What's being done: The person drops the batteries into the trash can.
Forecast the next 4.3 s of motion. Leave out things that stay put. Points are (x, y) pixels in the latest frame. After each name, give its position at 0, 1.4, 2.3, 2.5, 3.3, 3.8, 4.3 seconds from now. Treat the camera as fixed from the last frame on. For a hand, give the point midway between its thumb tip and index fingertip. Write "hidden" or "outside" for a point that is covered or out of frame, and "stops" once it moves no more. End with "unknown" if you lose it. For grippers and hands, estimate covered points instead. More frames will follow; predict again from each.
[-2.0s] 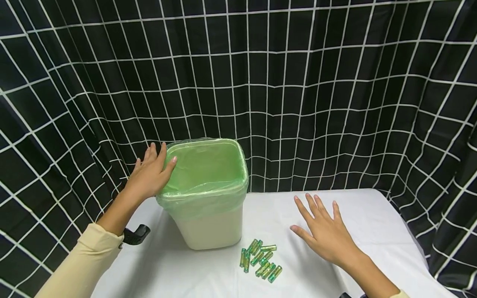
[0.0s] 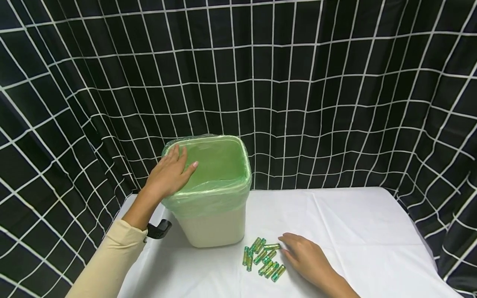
right hand: (286, 235) (283, 241) (284, 236) (283, 235) (283, 229) (280, 227) (276, 229)

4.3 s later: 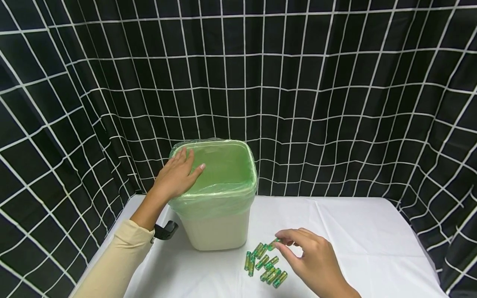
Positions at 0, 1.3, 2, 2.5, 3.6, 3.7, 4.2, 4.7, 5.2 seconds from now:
green and gold battery: (274, 244) (261, 217) (248, 188) (239, 165) hidden hidden hidden hidden hidden
right hand: (282, 233) (269, 208) (258, 180) (250, 159) (240, 153) (241, 153) (249, 159) (264, 174) (271, 202)

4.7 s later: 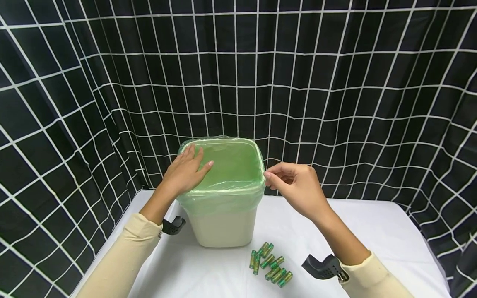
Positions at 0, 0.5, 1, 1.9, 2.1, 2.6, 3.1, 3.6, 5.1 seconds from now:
right hand: (273, 174) (280, 202) (285, 220) (288, 244) (288, 250) (290, 261) (292, 269) (293, 273) (290, 272)

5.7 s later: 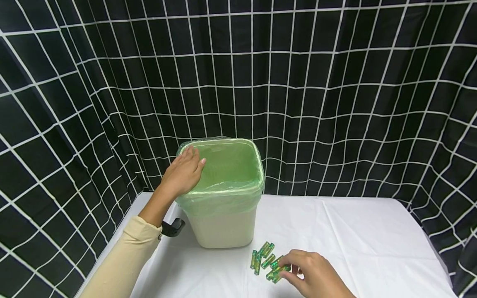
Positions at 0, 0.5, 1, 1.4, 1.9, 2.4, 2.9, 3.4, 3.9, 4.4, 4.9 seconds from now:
green and gold battery: (282, 271) (277, 258) (267, 240) (263, 228) (257, 208) (251, 184) (243, 168) (235, 163) hidden hidden hidden
right hand: (285, 261) (280, 249) (275, 233) (271, 222) (265, 203) (261, 182) (253, 167) (245, 161) (243, 159) (249, 163) (259, 176)

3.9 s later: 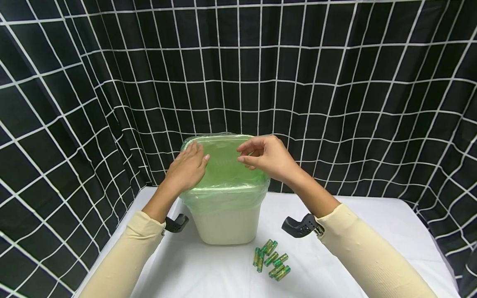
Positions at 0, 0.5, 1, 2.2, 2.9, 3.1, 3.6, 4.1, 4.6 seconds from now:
right hand: (249, 156) (255, 161) (265, 174) (280, 227) (286, 245) (288, 249) (291, 249) (291, 254) (291, 258)

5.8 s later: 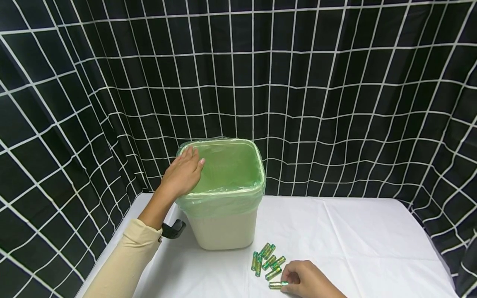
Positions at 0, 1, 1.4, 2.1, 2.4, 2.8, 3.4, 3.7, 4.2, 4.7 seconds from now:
green and gold battery: (278, 285) (274, 279) (270, 272) (262, 233) (253, 219) (241, 195) (229, 166) (228, 157) (223, 151) hidden
right hand: (288, 275) (285, 269) (282, 261) (275, 228) (267, 215) (256, 193) (245, 166) (242, 158) (239, 152) (241, 150)

